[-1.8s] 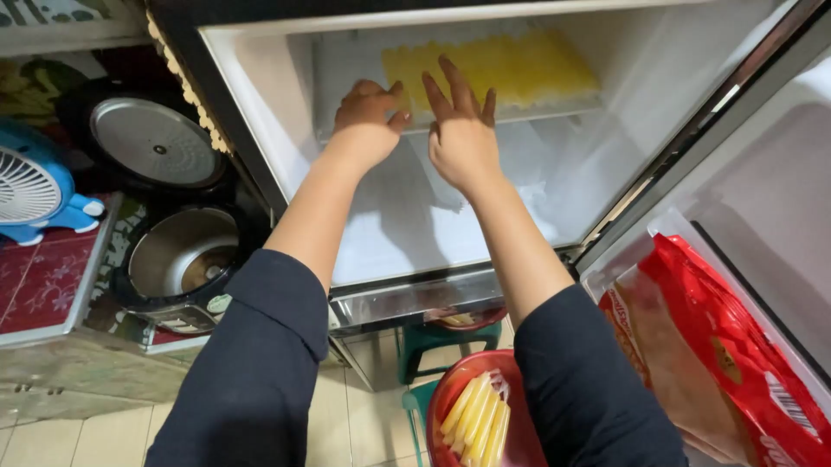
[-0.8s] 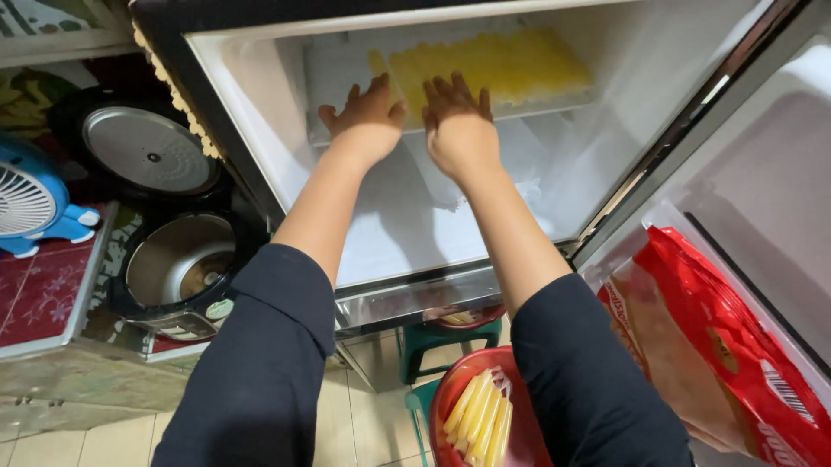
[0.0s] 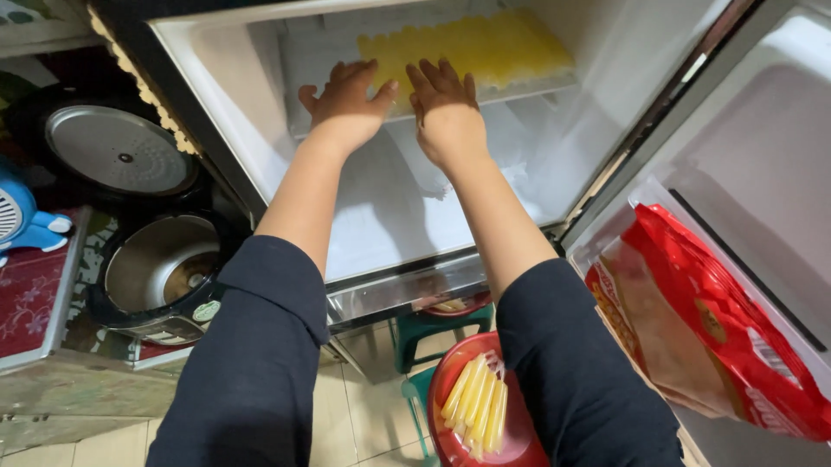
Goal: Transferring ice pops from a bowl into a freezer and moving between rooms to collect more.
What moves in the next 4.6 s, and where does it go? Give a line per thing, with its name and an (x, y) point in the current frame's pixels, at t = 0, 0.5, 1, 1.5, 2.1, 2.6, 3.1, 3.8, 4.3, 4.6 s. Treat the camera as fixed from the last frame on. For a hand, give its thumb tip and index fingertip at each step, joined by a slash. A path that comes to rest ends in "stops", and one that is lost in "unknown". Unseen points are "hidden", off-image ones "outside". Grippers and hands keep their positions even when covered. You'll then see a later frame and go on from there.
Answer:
yellow ice pop: hidden hidden hidden (495, 410) (516, 383) (422, 184) (346, 100) (349, 60) (350, 55) hidden
left hand: (392, 81)/(375, 64) (401, 104)/(400, 77) (496, 356)/(501, 325) (484, 430)/(477, 416) (485, 400)/(483, 381) (399, 206)/(396, 169) (353, 144)/(348, 111) (343, 130)/(351, 82) (359, 99)/(362, 82) (396, 96)/(388, 60)
right hand: (420, 96)/(410, 66) (464, 99)/(472, 67) (524, 364)/(532, 341) (485, 435)/(500, 431) (519, 406)/(516, 409) (454, 223)/(448, 186) (368, 138)/(358, 96) (358, 113)/(351, 83) (369, 129)/(367, 76) (411, 116)/(432, 62)

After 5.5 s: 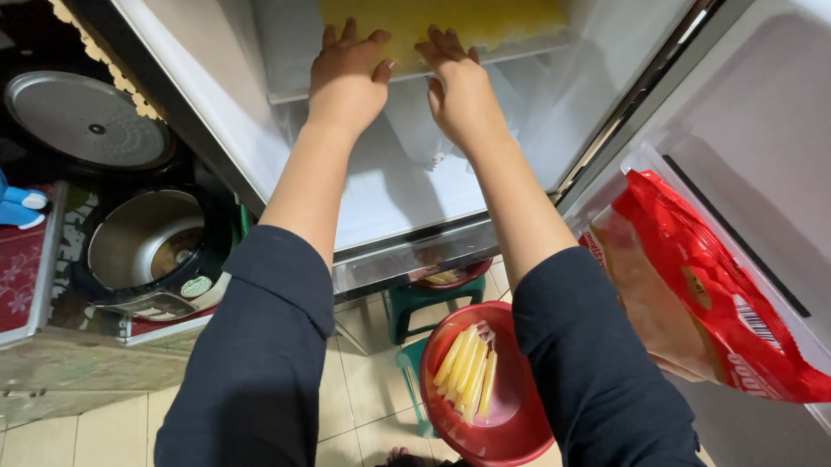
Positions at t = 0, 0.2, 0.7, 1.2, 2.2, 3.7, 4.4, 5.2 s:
yellow ice pop: hidden hidden (492, 375) (492, 375) (485, 383) (317, 10) (323, 20) hidden
yellow ice pop: hidden hidden hidden hidden (476, 380) (286, 18) (314, 23) hidden
left hand: (384, 62)/(387, 37) (389, 60)/(389, 30) (394, 86)/(419, 39) (438, 170)/(463, 138) (470, 410)/(466, 388) (319, 87)/(306, 29) (333, 77)/(327, 43) (446, 298)/(451, 269)
right hand: (440, 84)/(418, 43) (451, 85)/(448, 12) (468, 97)/(451, 36) (483, 176)/(497, 148) (470, 400)/(475, 402) (327, 51)/(332, 50) (361, 70)/(335, 47) (485, 316)/(485, 306)

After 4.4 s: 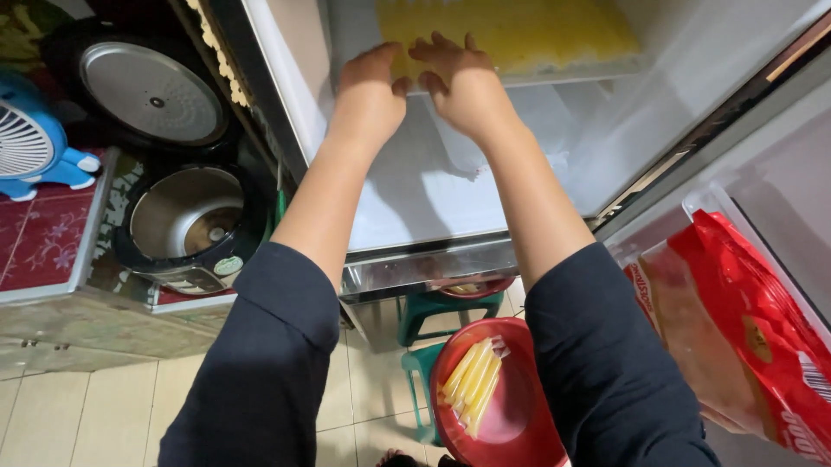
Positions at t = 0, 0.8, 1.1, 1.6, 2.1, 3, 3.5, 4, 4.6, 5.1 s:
yellow ice pop: hidden hidden hidden (495, 381) (504, 400) (463, 161) (392, 8) (364, 27) (372, 38) hidden
yellow ice pop: hidden hidden hidden (486, 378) (498, 386) (417, 125) (347, 19) (338, 30) (350, 37) hidden
left hand: (399, 80)/(398, 47) (478, 312)/(488, 283) (479, 400)/(481, 385) (480, 406)/(469, 399) (487, 406)/(481, 405) (431, 173)/(425, 174) (361, 52)/(366, 59) (347, 85)/(358, 92) (354, 88)/(365, 79) (374, 114)/(373, 65)
right hand: (430, 77)/(408, 51) (511, 335)/(512, 325) (472, 409)/(481, 412) (469, 406)/(482, 413) (481, 410)/(486, 418) (469, 223)/(476, 187) (397, 42)/(390, 15) (386, 78)/(394, 76) (381, 96)/(376, 46) (378, 117)/(380, 66)

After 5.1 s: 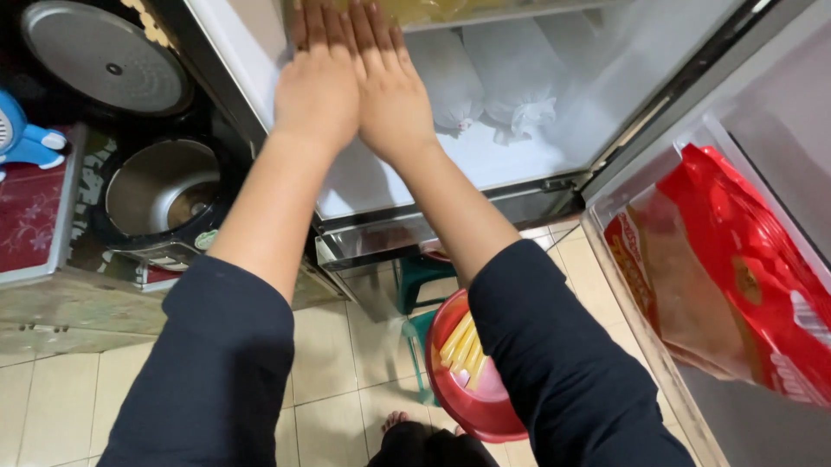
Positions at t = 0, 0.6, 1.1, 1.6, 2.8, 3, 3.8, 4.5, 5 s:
yellow ice pop: hidden hidden hidden (488, 352) (447, 118) (422, 11) outside hidden hidden
yellow ice pop: hidden hidden hidden (481, 341) (420, 121) outside outside hidden hidden
left hand: (342, 72)/(335, 15) (394, 80)/(376, 10) (470, 320)/(486, 299) (491, 368)/(474, 355) (419, 158)/(418, 131) (377, 32)/(389, 9) outside outside unknown
right hand: (345, 75)/(341, 15) (390, 79)/(418, 12) (515, 329)/(521, 323) (477, 372)/(481, 372) (470, 188)/(468, 150) (468, 62)/(454, 31) outside (607, 53)/(626, 3) (561, 202)/(566, 178)

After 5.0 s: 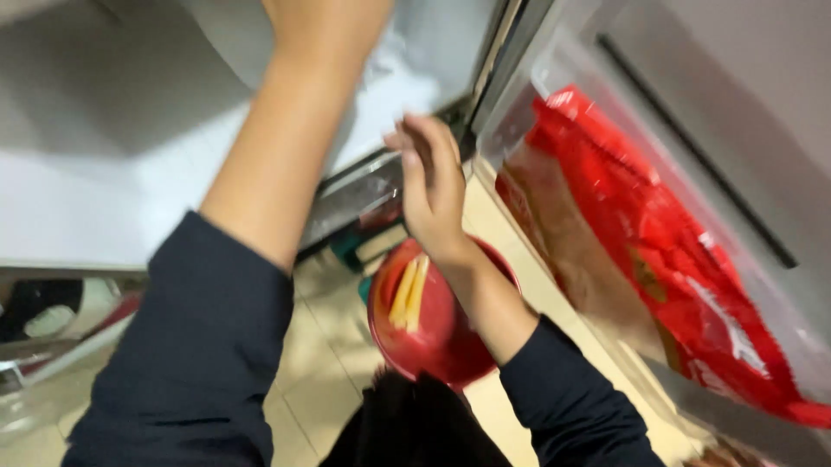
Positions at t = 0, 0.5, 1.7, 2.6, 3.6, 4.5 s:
yellow ice pop: hidden (417, 278) (448, 236) outside outside hidden
yellow ice pop: hidden (404, 284) (397, 270) outside outside hidden
yellow ice pop: hidden hidden hidden (397, 305) (397, 305) (404, 265)
yellow ice pop: hidden hidden hidden (389, 302) (389, 302) (388, 275)
right hand: (416, 149)/(412, 115) (425, 307)/(424, 309) (453, 281)/(452, 251) outside outside (403, 296)/(404, 293)

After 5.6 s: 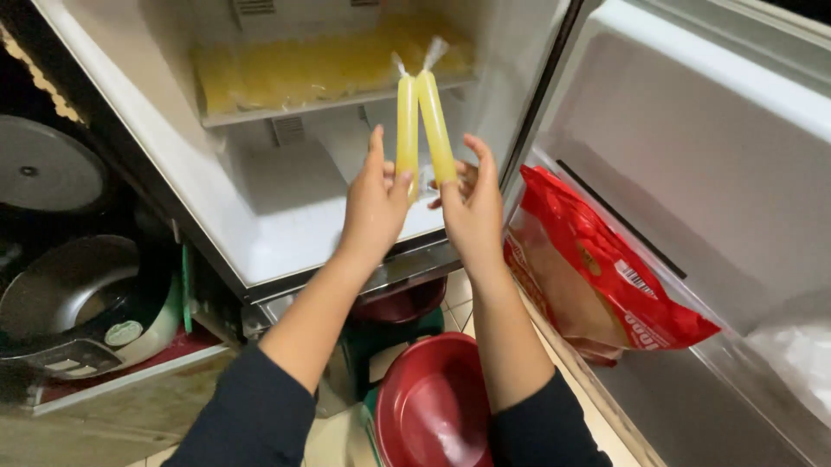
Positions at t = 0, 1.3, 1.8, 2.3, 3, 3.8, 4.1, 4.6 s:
red plastic basin: (448, 413) (448, 413) (448, 413) (448, 413) (421, 436) outside outside outside
freezer door: (682, 227) (682, 227) (682, 227) (682, 227) (682, 227) (682, 227) (765, 269) (669, 252)
yellow ice pop: (436, 130) (407, 39) hidden hidden hidden hidden hidden hidden
yellow ice pop: (408, 134) (378, 30) hidden hidden hidden hidden hidden hidden
left hand: (406, 176)/(381, 134) (387, 72)/(387, 71) (410, 150)/(400, 97) (415, 433)/(371, 413) outside outside outside outside
right hand: (446, 182)/(460, 145) (421, 86)/(410, 69) (425, 184)/(428, 151) (488, 418)/(500, 385) (511, 450)/(503, 396) outside outside unknown

